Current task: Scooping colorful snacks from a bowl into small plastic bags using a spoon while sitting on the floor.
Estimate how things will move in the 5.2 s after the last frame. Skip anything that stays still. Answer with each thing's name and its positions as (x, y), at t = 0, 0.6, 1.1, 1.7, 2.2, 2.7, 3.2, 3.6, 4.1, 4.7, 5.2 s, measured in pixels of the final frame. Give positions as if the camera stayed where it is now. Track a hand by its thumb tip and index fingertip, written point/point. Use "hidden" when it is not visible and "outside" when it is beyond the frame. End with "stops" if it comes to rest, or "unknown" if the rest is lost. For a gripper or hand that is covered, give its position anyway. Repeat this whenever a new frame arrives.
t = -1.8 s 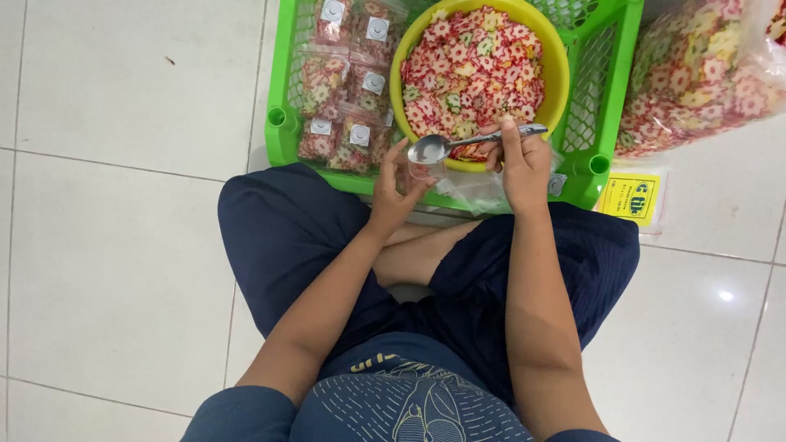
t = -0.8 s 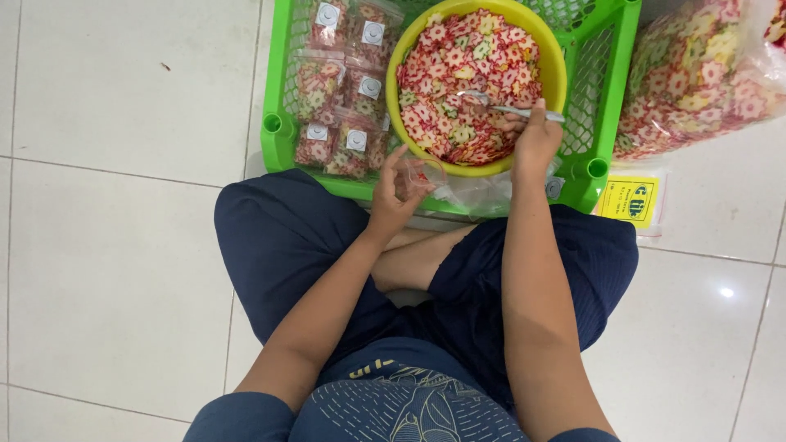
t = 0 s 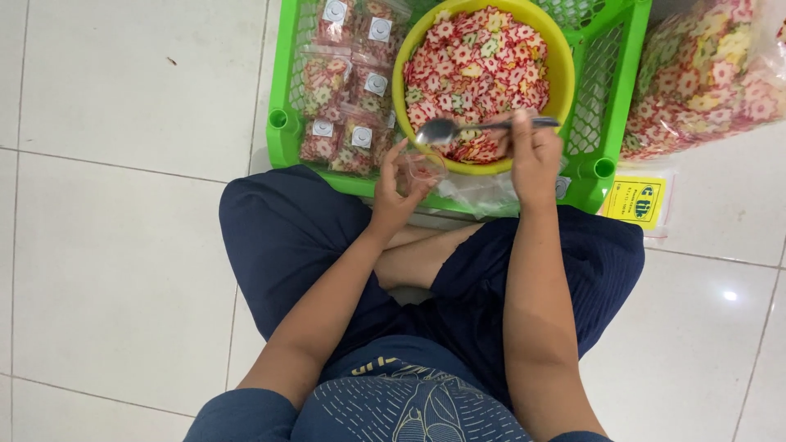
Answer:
metal spoon: (481, 126) (512, 109) (516, 109) (518, 106) (510, 110) (516, 103) (498, 109) (511, 108) (518, 108) (474, 137) (512, 109)
right hand: (520, 112)/(495, 120) (539, 97)/(514, 105) (567, 96)/(535, 102) (568, 100)/(530, 99) (539, 100)/(510, 107) (567, 98)/(531, 98) (555, 99)/(509, 99) (535, 94)/(506, 111) (562, 102)/(536, 104) (499, 111)/(475, 137) (536, 96)/(511, 105)

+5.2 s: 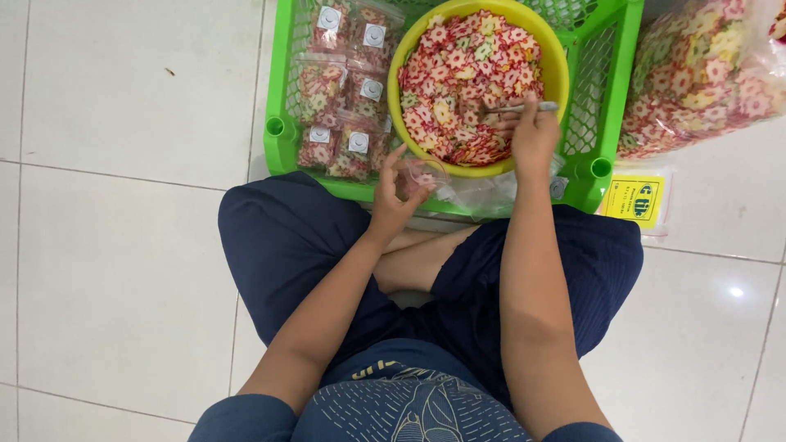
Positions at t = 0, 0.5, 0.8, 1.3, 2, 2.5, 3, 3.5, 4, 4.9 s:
metal spoon: (508, 109) (511, 105) (518, 98) (460, 148) (483, 129) (485, 119) stops
small clear zip bag: (419, 177) (421, 178) (421, 178) (415, 176) (378, 192) (431, 214) (425, 233) (422, 232) (412, 234) (423, 214)
left hand: (435, 186)/(407, 145) (436, 186)/(407, 145) (435, 185)/(406, 143) (427, 179)/(395, 139) (386, 183)/(365, 147) (433, 229)/(405, 165) (416, 238)/(413, 207) (416, 238)/(416, 206) (407, 242)/(409, 203) (432, 247)/(436, 212)
right hand: (532, 96)/(507, 106) (547, 98)/(519, 101) (564, 95)/(533, 96) (488, 135)/(467, 146) (487, 157)/(497, 151) (423, 223)/(434, 194) (432, 219)/(436, 207) (427, 215)/(431, 206) (409, 222)/(407, 218) (431, 192)/(435, 169)

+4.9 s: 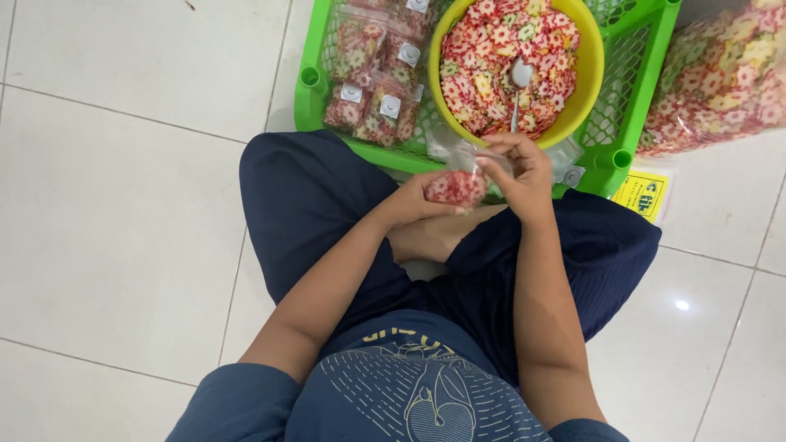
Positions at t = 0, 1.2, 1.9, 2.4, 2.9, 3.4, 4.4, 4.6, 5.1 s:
metal spoon: (517, 98) (517, 98) (517, 98) (517, 98) (517, 98) (519, 103) (607, 116) (580, 120) (554, 121)
small clear zip bag: (459, 180) (440, 170) (449, 165) (452, 163) (449, 163) (448, 168) (451, 162) stops
left hand: (462, 215)/(468, 182) (454, 189)/(440, 156) (461, 176)/(449, 146) (455, 159)/(443, 144) (466, 170)/(452, 136) (460, 176)/(444, 137) (459, 170)/(447, 139) stops
right hand: (474, 158)/(483, 135) (477, 168)/(474, 164) (459, 158)/(466, 150) (453, 164)/(466, 156) (518, 111)/(518, 107) (513, 133)/(525, 128) (655, 104)/(631, 115) (608, 82)/(598, 104) (588, 104)/(559, 115)

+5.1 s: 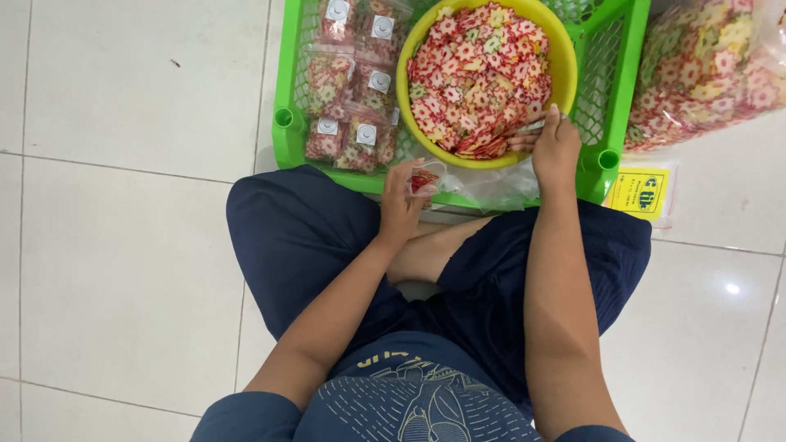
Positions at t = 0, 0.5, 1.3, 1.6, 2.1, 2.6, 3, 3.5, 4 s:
metal spoon: (528, 128) (536, 119) (507, 127) (506, 123) (525, 115) (526, 119) (532, 117) (492, 147) (556, 120)
right hand: (556, 110)/(530, 123) (590, 113)/(558, 113) (585, 113)/(540, 116) (583, 120)/(539, 117) (554, 94)/(538, 110) (578, 111)/(548, 112) (595, 115)/(561, 113) (553, 128)/(514, 135) (604, 110)/(574, 115)

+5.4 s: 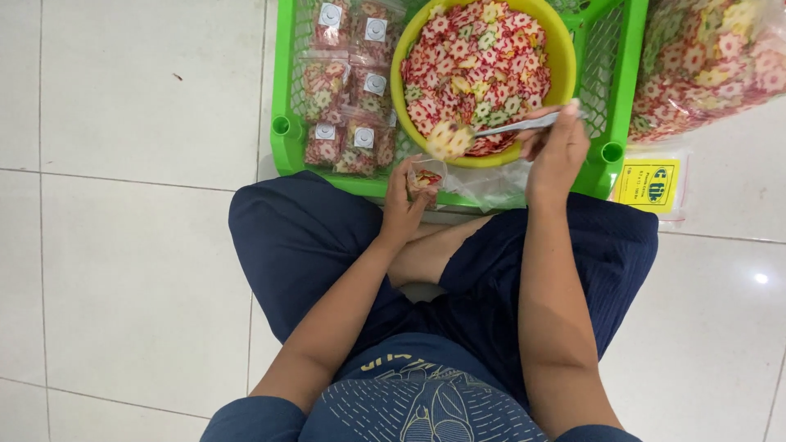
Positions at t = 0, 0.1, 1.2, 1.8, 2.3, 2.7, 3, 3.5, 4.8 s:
metal spoon: (504, 128) (484, 139) (544, 104) (510, 117) (526, 109) (519, 113) (479, 145) (465, 158) (514, 113)
right hand: (576, 107)/(532, 116) (541, 118)/(502, 127) (606, 112)/(573, 101) (551, 103)/(519, 112) (576, 101)/(546, 103) (589, 101)/(546, 104) (523, 119)/(490, 132) (490, 132)/(487, 156) (544, 97)/(524, 107)

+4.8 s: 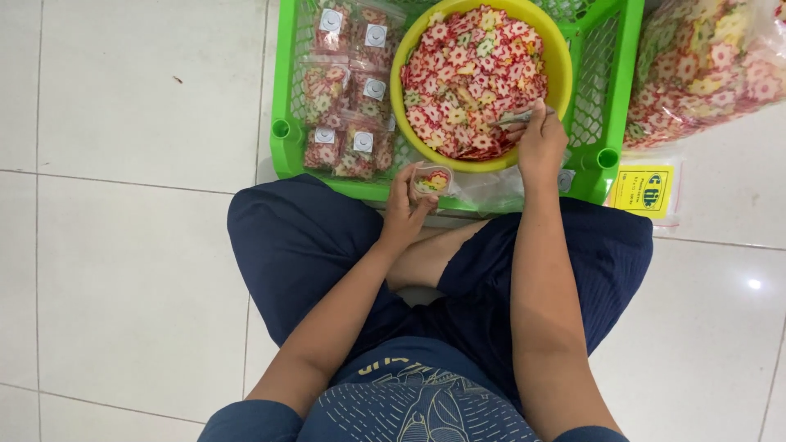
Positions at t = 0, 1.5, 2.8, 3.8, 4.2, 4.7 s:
metal spoon: (513, 118) (466, 169) (473, 128) stops
small clear zip bag: (431, 182) (427, 185) (390, 220) (395, 199) (438, 171) (454, 156)
left hand: (437, 196)/(420, 165) (446, 202)/(417, 163) (419, 237)/(389, 178) (379, 208)/(399, 184) (409, 179)/(413, 152) (448, 162)/(432, 130)
right hand: (543, 103)/(523, 113) (497, 157)/(472, 159) (398, 228)/(401, 226) (396, 208)/(413, 164) (448, 161)/(452, 130) (470, 152)/(490, 134)

